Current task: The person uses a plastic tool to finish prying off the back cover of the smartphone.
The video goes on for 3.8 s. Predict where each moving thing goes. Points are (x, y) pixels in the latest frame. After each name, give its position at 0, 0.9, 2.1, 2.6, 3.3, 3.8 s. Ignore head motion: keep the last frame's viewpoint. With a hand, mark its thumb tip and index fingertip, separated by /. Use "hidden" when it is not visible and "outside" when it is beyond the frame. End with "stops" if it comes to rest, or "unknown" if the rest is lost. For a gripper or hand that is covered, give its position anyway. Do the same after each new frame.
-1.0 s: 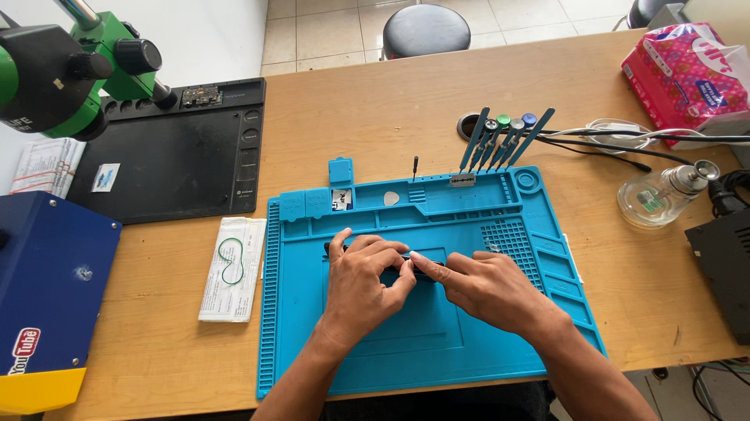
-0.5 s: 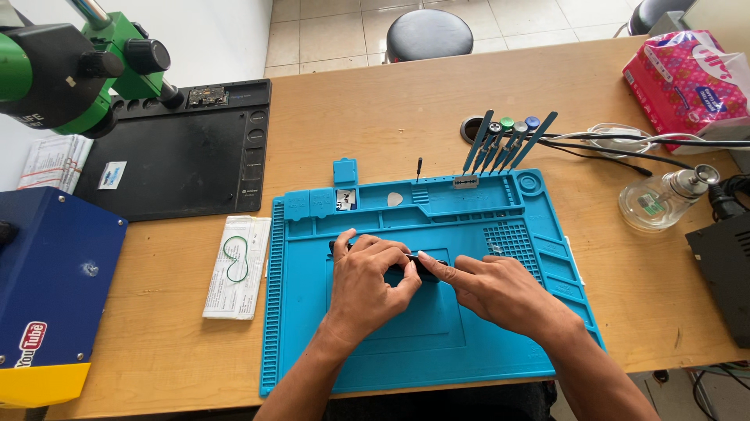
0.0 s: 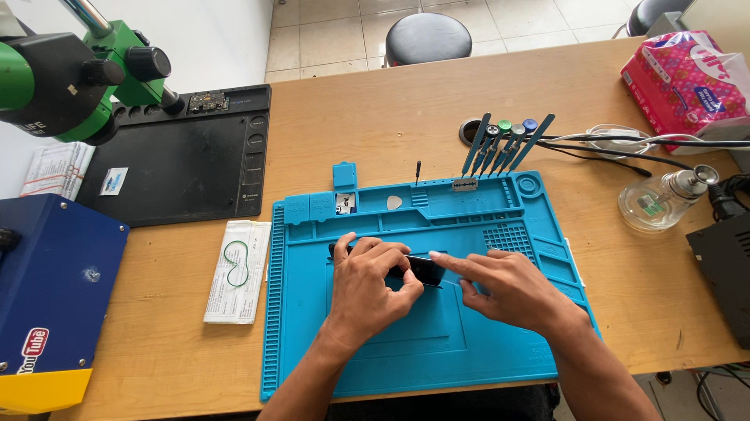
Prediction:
clear plastic pry card: (443, 270) (433, 270) (446, 278) (438, 286) (485, 273) hidden
left hand: (408, 276)/(412, 273) (408, 288)/(409, 273) (407, 295)/(409, 269) (407, 296)/(409, 270) (408, 293)/(409, 270) (425, 296)/(412, 281)
right hand: (465, 279)/(430, 261) (456, 281)/(423, 253) (455, 280)/(442, 280) (451, 284)/(432, 288) (478, 252)/(477, 226) (428, 277)/(415, 254)

